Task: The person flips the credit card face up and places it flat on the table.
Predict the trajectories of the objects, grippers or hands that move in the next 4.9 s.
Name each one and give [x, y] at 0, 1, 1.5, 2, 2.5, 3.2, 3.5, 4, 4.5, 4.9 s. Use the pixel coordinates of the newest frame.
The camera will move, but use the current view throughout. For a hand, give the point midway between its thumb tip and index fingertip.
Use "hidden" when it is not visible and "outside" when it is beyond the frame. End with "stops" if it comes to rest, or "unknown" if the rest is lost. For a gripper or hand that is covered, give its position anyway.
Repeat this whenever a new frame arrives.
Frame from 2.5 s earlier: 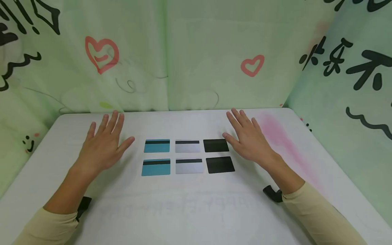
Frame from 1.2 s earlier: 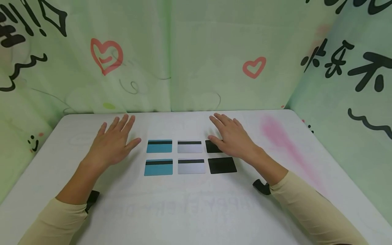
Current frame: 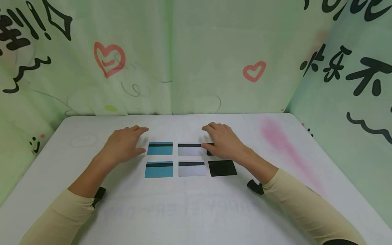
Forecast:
left hand: [152, 140] [155, 144] [156, 143] [159, 144] [160, 146] [160, 148] stops
right hand: [208, 137] [197, 140] [190, 142] [183, 143] [179, 145] [177, 148] stops

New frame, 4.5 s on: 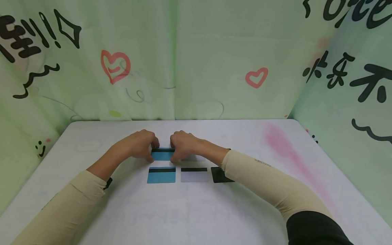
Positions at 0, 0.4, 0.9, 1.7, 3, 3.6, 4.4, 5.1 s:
blue credit card: [163, 154] [162, 154] [163, 154] [163, 154] [166, 151] [167, 149] [170, 148] [171, 147]
left hand: [162, 154] [162, 154] [163, 154] [162, 154] [164, 152] [165, 149] [168, 146] [170, 146]

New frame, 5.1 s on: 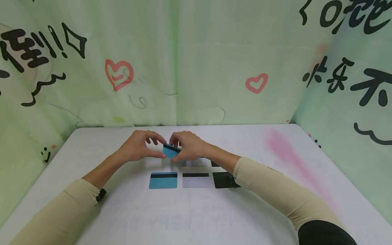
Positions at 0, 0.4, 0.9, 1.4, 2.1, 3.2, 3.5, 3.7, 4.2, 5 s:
blue credit card: [172, 152] [173, 150] [174, 148] [173, 146] [171, 142] [171, 144] [171, 145] [171, 146] [169, 149] [167, 155]
left hand: [172, 150] [168, 149] [168, 149] [167, 149] [169, 148] [167, 149] [166, 149] [166, 149] [165, 150] [162, 154]
right hand: [178, 152] [179, 151] [180, 147] [180, 143] [179, 140] [180, 144] [180, 146] [180, 146] [180, 149] [180, 154]

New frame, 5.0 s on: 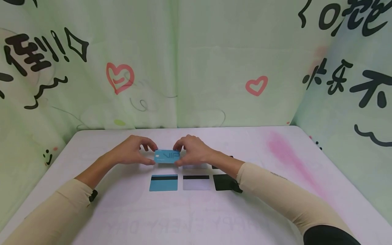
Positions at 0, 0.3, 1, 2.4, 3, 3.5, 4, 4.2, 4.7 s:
left hand: [162, 156] [162, 158] [163, 161] [164, 159] [162, 160] [163, 165] [162, 172] [164, 178] [163, 182]
right hand: [180, 156] [180, 158] [180, 160] [181, 161] [180, 160] [179, 165] [177, 175] [178, 179] [179, 181]

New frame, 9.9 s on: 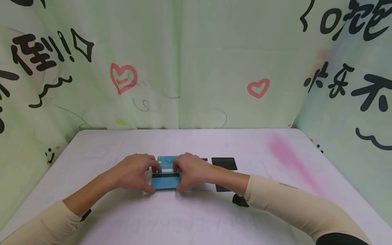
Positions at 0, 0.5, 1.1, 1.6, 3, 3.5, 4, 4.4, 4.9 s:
blue credit card: [165, 180] [167, 179] [169, 177] [170, 175] [174, 171] [173, 169] [168, 169] [167, 168] [167, 172]
left hand: [163, 180] [164, 178] [167, 176] [167, 175] [167, 173] [168, 174] [169, 175] [167, 175] [163, 175]
right hand: [182, 179] [181, 178] [179, 176] [179, 175] [179, 171] [177, 166] [177, 165] [177, 165] [181, 171]

